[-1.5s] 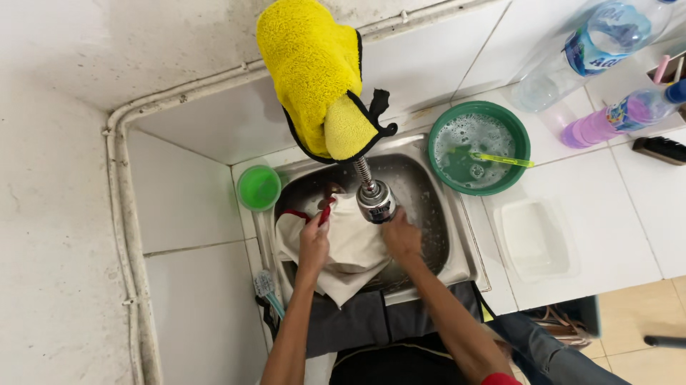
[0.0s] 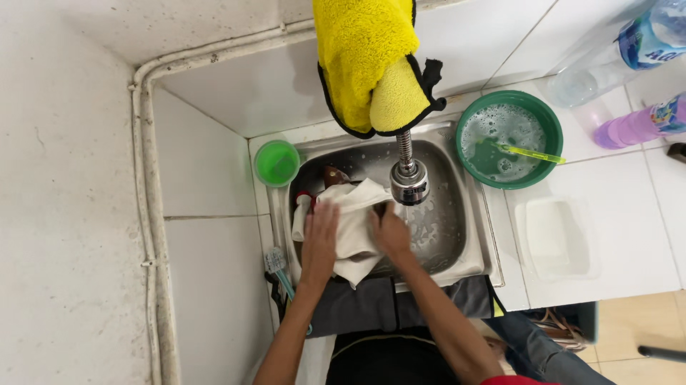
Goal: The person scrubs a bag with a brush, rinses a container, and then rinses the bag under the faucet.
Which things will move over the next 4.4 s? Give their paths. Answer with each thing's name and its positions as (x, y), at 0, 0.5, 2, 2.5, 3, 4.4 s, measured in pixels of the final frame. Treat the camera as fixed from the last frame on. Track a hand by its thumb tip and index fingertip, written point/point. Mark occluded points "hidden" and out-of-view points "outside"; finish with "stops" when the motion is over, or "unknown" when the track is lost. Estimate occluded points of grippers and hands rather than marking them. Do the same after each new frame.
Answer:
cream and red bag with brown straps: (345, 227) (342, 223) (363, 225) (361, 219) (376, 239) (370, 262)
small dark scrub brush with white bristles: (382, 211) (346, 211) (428, 217) (433, 232) (428, 206) (431, 227)
left hand: (334, 234)/(340, 209) (348, 249)/(331, 211) (349, 256)/(345, 249) (365, 235)/(364, 228) (398, 297)/(396, 305) (324, 263)/(327, 278)
right hand: (366, 217)/(385, 210) (334, 217)/(350, 215) (414, 197)/(420, 197) (418, 240)/(430, 230) (406, 187)/(409, 170) (416, 241)/(432, 228)

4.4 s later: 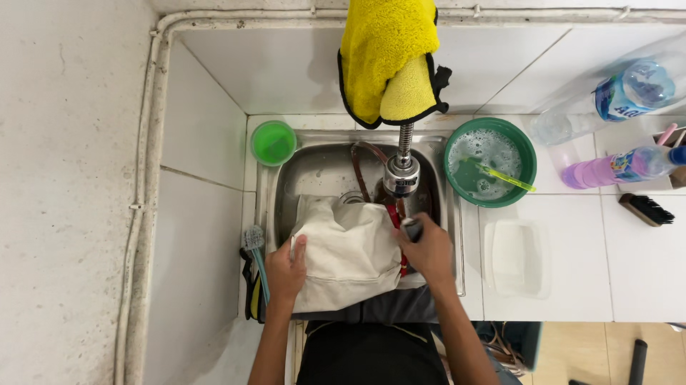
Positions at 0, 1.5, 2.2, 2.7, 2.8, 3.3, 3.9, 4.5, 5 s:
cream and red bag with brown straps: (348, 251) (348, 235) (351, 232) (357, 231) (353, 229) (344, 237) (328, 230) (337, 229) (334, 230)
small dark scrub brush with white bristles: (411, 228) (421, 205) (483, 181) (478, 162) (480, 168) (321, 233) (345, 231) (323, 223) (336, 218)
left hand: (305, 245)/(304, 261) (284, 207)/(288, 227) (318, 259)/(295, 244) (320, 256)/(307, 231) (315, 266)/(302, 239) (287, 231)/(300, 245) (277, 231)/(284, 225) (281, 234)/(296, 242) (286, 235)/(296, 254)
right hand: (395, 238)/(411, 229) (414, 206)/(426, 202) (482, 165)/(506, 162) (467, 165)/(487, 154) (463, 171)/(493, 164) (309, 236)/(323, 216) (335, 240)/(354, 223) (310, 232)/(329, 219) (320, 229)/(340, 218)

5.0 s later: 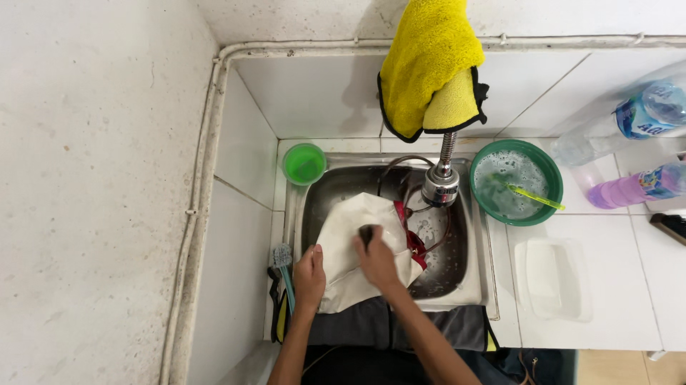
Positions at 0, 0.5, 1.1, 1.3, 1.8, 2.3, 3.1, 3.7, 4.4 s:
cream and red bag with brown straps: (364, 248) (361, 249) (364, 246) (364, 246) (366, 246) (369, 240) (354, 243) (350, 246) (348, 240)
small dark scrub brush with white bristles: (366, 236) (381, 233) (329, 277) (332, 279) (343, 271) (353, 268) (392, 250) (354, 265) (330, 272)
left hand: (317, 253)/(325, 273) (315, 255)/(321, 251) (316, 267)/(328, 270) (314, 267)/(328, 277) (325, 280)/(323, 287) (327, 272)/(333, 278) (311, 258)/(315, 256) (303, 266)/(320, 269) (304, 270)/(319, 266)
right hand: (351, 247)/(369, 237) (378, 244)/(386, 228) (329, 299)/(325, 280) (329, 297)/(331, 280) (331, 278)/(340, 269) (340, 277)/(348, 268) (378, 263)/(392, 253) (343, 264)/(357, 256) (318, 283)/(334, 272)

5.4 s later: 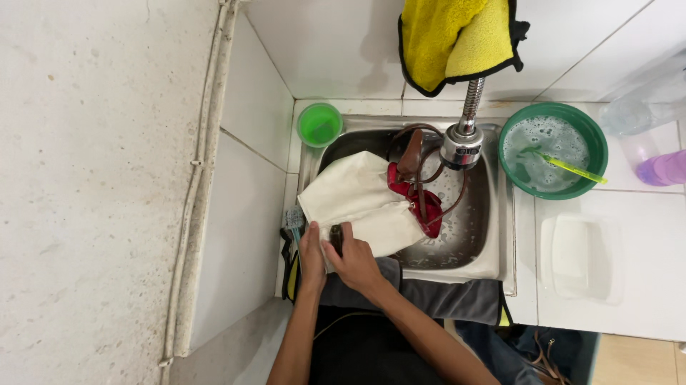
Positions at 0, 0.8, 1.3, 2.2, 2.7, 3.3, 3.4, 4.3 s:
small dark scrub brush with white bristles: (337, 238) (336, 211) (328, 248) (334, 220) (386, 211) (407, 209) (409, 212) (528, 186)
left hand: (321, 218)/(321, 216) (319, 212)/(319, 214) (308, 225)/(316, 221) (314, 229)/(320, 239) (314, 232)/(318, 248) (319, 234)/(324, 252) (318, 237)/(322, 256) (406, 223)/(412, 213)
right hand: (322, 247)/(338, 236) (324, 216)/(345, 209) (318, 255)/(337, 242) (321, 223)/(344, 212) (378, 219)/(394, 203) (415, 217)/(422, 209) (415, 230)/(423, 224) (520, 181)/(544, 177)

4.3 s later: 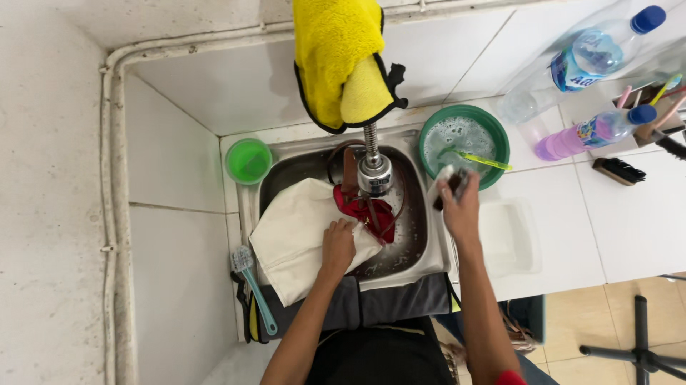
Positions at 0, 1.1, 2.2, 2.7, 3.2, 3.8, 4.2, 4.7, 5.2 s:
cream and red bag with brown straps: (313, 235) (315, 233) (311, 232) (309, 232) (311, 234) (321, 234) (317, 235) (321, 236) (325, 242)
small dark scrub brush with white bristles: (450, 187) (333, 233) (274, 261) (297, 251) (321, 220) (276, 233) (333, 203) (334, 191) (353, 212)
left hand: (353, 239)/(357, 228) (288, 283)/(281, 272) (276, 282)/(271, 275) (276, 281)/(275, 274) (276, 272)/(284, 277) (265, 249)/(277, 260) (274, 251)/(285, 263) (264, 247)/(277, 256) (271, 246)/(280, 250)
right hand: (442, 185)/(462, 176) (332, 245)/(323, 230) (272, 280)/(260, 259) (291, 268)/(287, 248) (322, 238)/(324, 220) (265, 240)/(274, 228) (332, 218)/(345, 202) (334, 207)/(341, 189) (355, 224)/(363, 209)

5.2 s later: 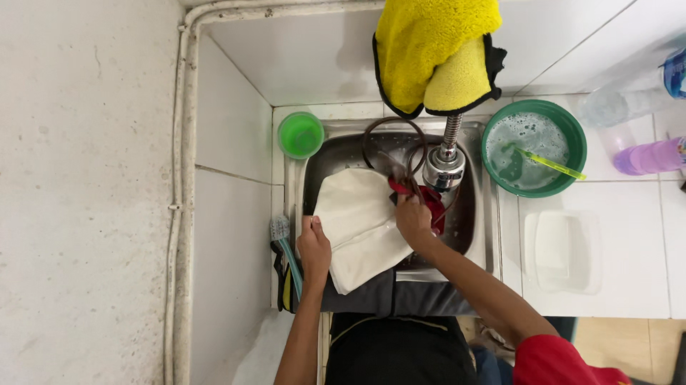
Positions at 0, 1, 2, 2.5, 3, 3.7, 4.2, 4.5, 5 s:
cream and red bag with brown straps: (367, 227) (357, 213) (352, 212) (348, 216) (342, 218) (380, 219) (382, 199) (386, 203) (388, 207)
small dark scrub brush with white bristles: (397, 199) (394, 221) (372, 232) (385, 225) (380, 214) (463, 233) (445, 241) (475, 225) (453, 251)
left hand: (314, 223)/(321, 228) (322, 232)/(323, 231) (320, 237)/(330, 232) (327, 242)/(344, 258) (325, 247)/(340, 270) (352, 224)/(351, 207) (406, 269)/(384, 214) (361, 249)/(367, 244) (411, 263)/(393, 271)
right hand: (397, 212)/(407, 197) (386, 234)/(399, 217) (363, 244)/(375, 237) (378, 235)/(396, 216) (376, 224)/(389, 212) (443, 238)/(452, 236) (422, 251)/(436, 242) (448, 237)/(465, 226) (429, 259)/(450, 245)

